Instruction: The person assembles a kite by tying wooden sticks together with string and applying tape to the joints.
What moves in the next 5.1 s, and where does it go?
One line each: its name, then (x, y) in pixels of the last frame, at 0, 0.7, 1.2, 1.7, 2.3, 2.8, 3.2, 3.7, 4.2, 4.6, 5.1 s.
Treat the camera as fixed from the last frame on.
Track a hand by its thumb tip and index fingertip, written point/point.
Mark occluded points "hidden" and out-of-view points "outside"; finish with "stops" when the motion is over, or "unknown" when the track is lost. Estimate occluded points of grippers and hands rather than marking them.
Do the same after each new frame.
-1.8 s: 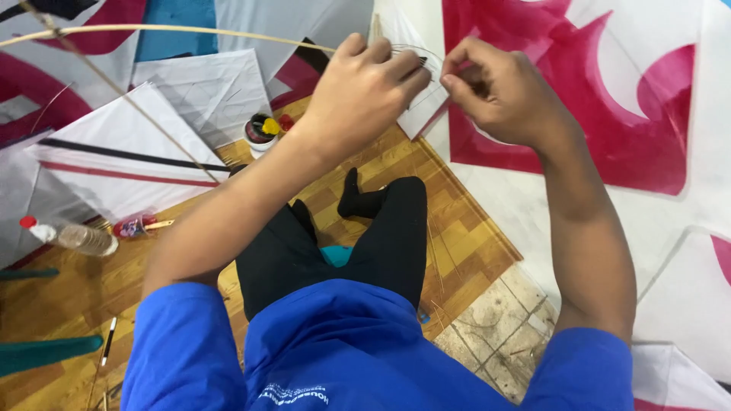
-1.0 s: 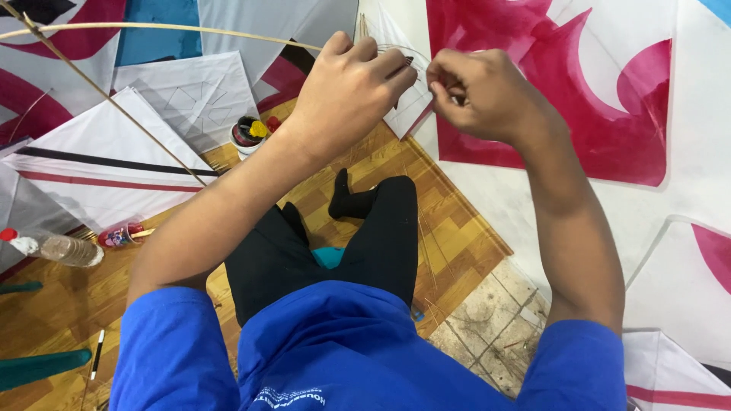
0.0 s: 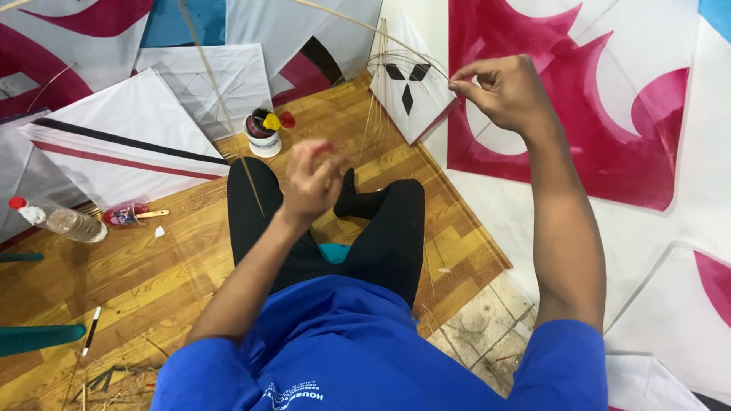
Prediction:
crossed bamboo kite frame with string: (188, 17) (207, 25) (194, 14) (185, 18) (176, 20) (238, 41) (267, 36) (280, 29) (274, 31) (269, 20) (219, 25)
left hand: (341, 161)/(339, 159) (457, 87)/(452, 79) (432, 73)/(440, 81) (433, 77)/(436, 80) (434, 81)/(441, 73) (268, 183)/(259, 191) (246, 216)/(253, 195) (270, 205)/(271, 202) (266, 203)/(267, 199) (256, 203)/(252, 207) (446, 101)/(466, 81)
right hand: (450, 87)/(450, 78) (460, 95)/(459, 86) (460, 85)/(462, 89) (448, 102)/(451, 88) (443, 94)/(444, 86) (452, 95)/(454, 93) (453, 98)/(455, 94) (456, 97)/(458, 96) (455, 102)/(455, 96) (455, 103)/(455, 98) (449, 100)/(486, 115)

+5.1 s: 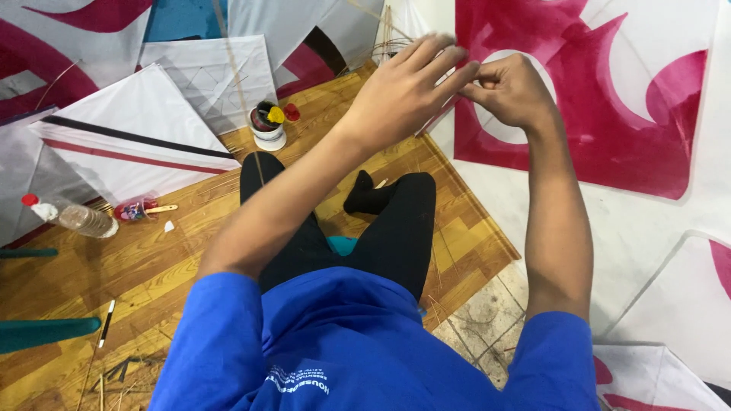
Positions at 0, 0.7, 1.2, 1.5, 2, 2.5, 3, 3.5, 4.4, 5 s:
crossed bamboo kite frame with string: (218, 14) outside outside outside outside outside outside outside outside (143, 18)
left hand: (451, 86)/(472, 65) (442, 68)/(426, 81) (441, 76)/(431, 82) (441, 76)/(432, 80) (435, 78)/(424, 82) (437, 76)/(416, 90) (457, 94)/(434, 101) (451, 90)/(429, 102) (454, 108)/(444, 112) (452, 105)/(443, 113)
right hand: (454, 86)/(493, 100) (446, 80)/(441, 85) (444, 82)/(442, 83) (444, 77)/(440, 79) (430, 95)/(423, 95) (435, 102)/(432, 103) (455, 100)/(450, 96) (456, 113)/(454, 113) (464, 119)/(462, 115) (465, 127)/(459, 131)

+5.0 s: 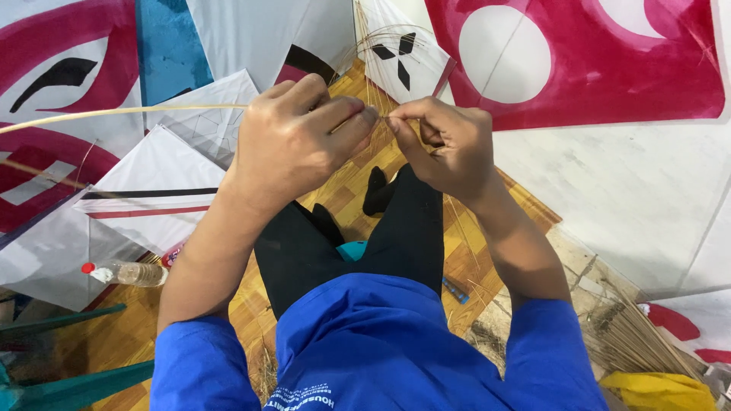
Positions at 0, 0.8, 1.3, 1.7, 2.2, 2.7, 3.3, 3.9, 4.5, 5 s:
crossed bamboo kite frame with string: (29, 123) (11, 154) (3, 160) (3, 146) (6, 176) outside (0, 201) outside outside outside
left hand: (368, 104)/(363, 115) (374, 123)/(361, 130) (378, 125)/(356, 135) (373, 131)/(370, 142) (370, 121)/(366, 132) (369, 130)/(369, 133) (371, 149)/(377, 151) (363, 147)/(363, 158) (367, 158)/(364, 171) (360, 139)/(342, 166)
right hand: (393, 120)/(393, 125) (389, 134)/(390, 130) (379, 141)/(381, 145) (397, 132)/(397, 129) (391, 141)/(393, 145) (380, 148)/(382, 147) (394, 154)/(395, 149) (395, 162)/(398, 160) (397, 167)/(397, 162) (383, 162)/(385, 159)

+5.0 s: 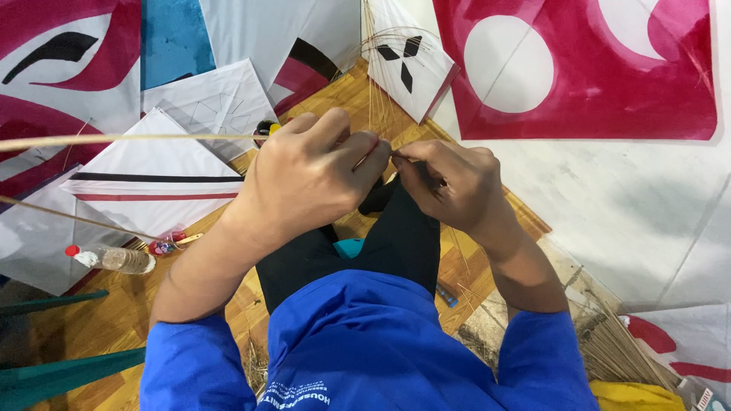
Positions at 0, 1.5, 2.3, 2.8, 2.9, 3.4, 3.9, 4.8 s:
crossed bamboo kite frame with string: (14, 145) (158, 52) (112, 64) (225, 120) (240, 130) (260, 147) (256, 173) (249, 185)
left hand: (381, 132)/(360, 158) (170, 28)/(166, 58) (129, 64)/(123, 69) (232, 119)/(248, 105) (251, 133)/(265, 119) (277, 149)/(277, 129) (336, 182)/(348, 158) (346, 201)/(343, 202)
right hand: (399, 157)/(400, 154) (381, 204)/(380, 204) (401, 207)/(400, 203) (398, 164)/(393, 145) (391, 157)/(387, 126) (360, 147)/(359, 150) (350, 173)/(349, 174) (360, 199)/(355, 197)

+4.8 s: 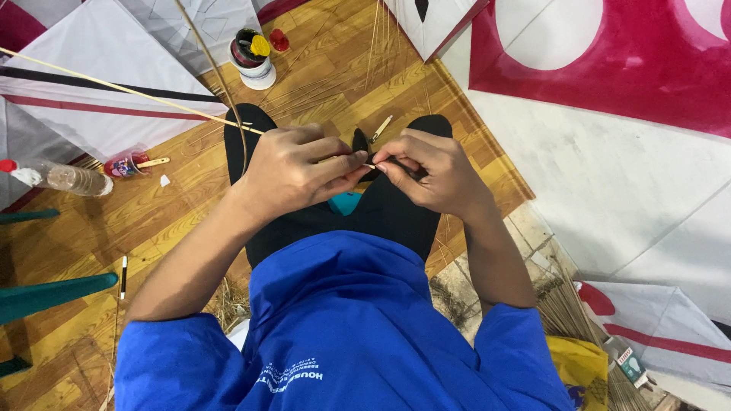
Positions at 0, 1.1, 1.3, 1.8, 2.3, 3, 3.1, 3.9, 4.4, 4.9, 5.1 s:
crossed bamboo kite frame with string: (241, 127) (241, 136) (238, 137) (239, 141) (242, 142) (233, 137) (236, 136) (235, 141) (239, 140) (247, 134) (246, 137)

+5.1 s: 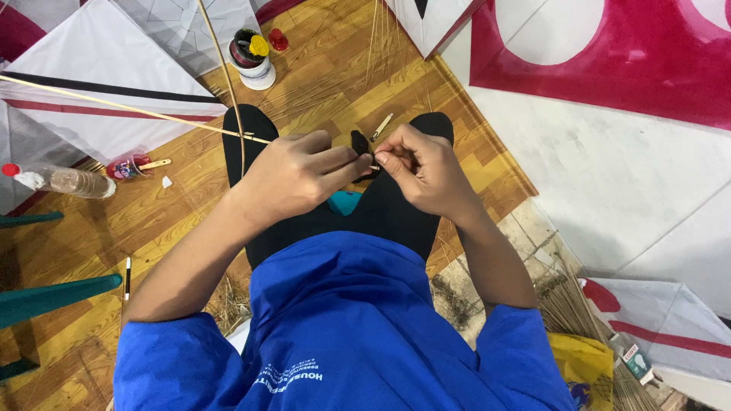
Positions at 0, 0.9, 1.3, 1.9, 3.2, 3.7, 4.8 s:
crossed bamboo kite frame with string: (242, 136) (288, 130) (318, 127) (324, 29) outside outside outside
left hand: (353, 158)/(355, 166) (364, 203)/(360, 200) (340, 202)/(373, 217) unknown
right hand: (379, 154)/(379, 158) (426, 131)/(395, 120) (411, 97)/(412, 40) (431, 62)/(421, 53) (478, 43)/(472, 34) (479, 37)/(467, 27) (466, 40)/(454, 37)

